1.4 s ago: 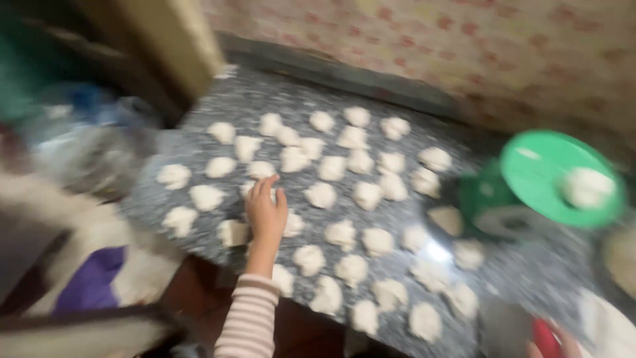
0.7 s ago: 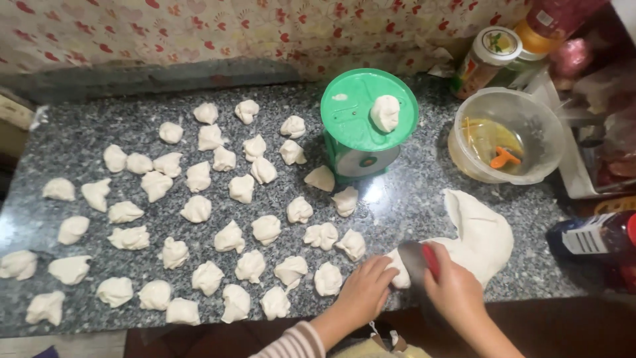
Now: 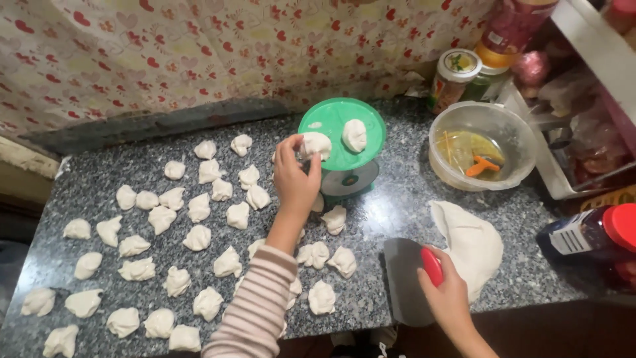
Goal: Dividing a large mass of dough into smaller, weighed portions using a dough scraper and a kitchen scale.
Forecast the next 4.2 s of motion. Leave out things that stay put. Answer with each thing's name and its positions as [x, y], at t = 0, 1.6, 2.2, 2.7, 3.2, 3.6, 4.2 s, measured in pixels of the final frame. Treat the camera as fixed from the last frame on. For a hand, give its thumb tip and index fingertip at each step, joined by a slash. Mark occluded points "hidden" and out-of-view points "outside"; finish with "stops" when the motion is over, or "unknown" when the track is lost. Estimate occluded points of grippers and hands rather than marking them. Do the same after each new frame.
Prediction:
dough scraper with red handle: [413, 278] [436, 266] [436, 273] [406, 273] [440, 285] [433, 287] [404, 296]
small dough piece: [354, 135] [122, 179] [133, 176] stops
small dough piece: [315, 146] [318, 140] [318, 140] [318, 140] [321, 136] [346, 212] [387, 300]
small dough piece: hidden hidden [417, 269] [370, 250] [357, 138] stops
left hand: [316, 156]/[301, 141] [147, 176]/[125, 167] [408, 276]/[414, 266] [373, 257]/[363, 242] [338, 136]/[338, 111] [365, 216]/[352, 210] [392, 308]/[388, 283]
right hand: [421, 270]/[426, 248] [443, 285]/[452, 261] [442, 279]/[448, 254] [413, 262]/[419, 242] [449, 279]/[457, 258] [445, 282]/[450, 259] [411, 306]/[413, 277]

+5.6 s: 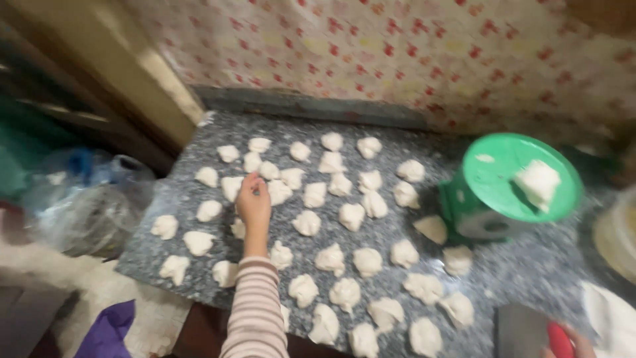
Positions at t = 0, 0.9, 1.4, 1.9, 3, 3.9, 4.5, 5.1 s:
dough scraper with red handle: hidden outside outside outside [515, 334] outside outside outside
small dough piece: [538, 184] [538, 184] [538, 184] [581, 193] outside [321, 236] [339, 243] [339, 243]
small dough piece: hidden [560, 351] [498, 204] [486, 180] stops
small dough piece: hidden hidden hidden hidden hidden hidden outside [591, 251]
left hand: [262, 184]/[256, 175] outside/[574, 354] [541, 229]/[543, 207] [599, 216]/[605, 202] outside/[505, 356] [329, 242]/[324, 231] outside [635, 267]/[630, 253]

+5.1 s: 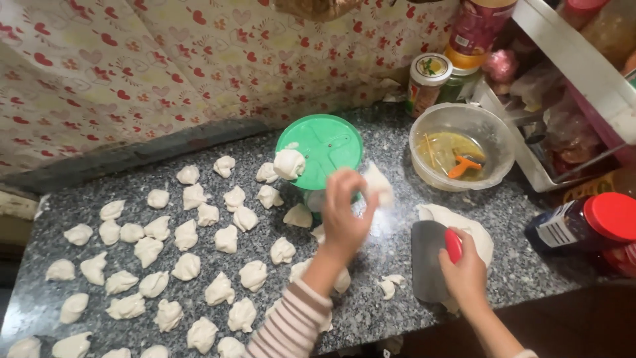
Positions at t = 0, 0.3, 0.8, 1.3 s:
dough scraper with red handle: [435, 259] [433, 281] [410, 284] [396, 319]
small dough piece: [289, 163] [311, 197] [351, 257] [380, 319]
small dough piece: [376, 185] [339, 146] stops
left hand: [376, 191]/[365, 184] [326, 159]/[317, 144] [354, 273]/[340, 253] [379, 329]/[378, 304]
right hand: [444, 251]/[451, 230] [442, 275]/[444, 251] [418, 278]/[418, 252] [404, 331]/[402, 297]

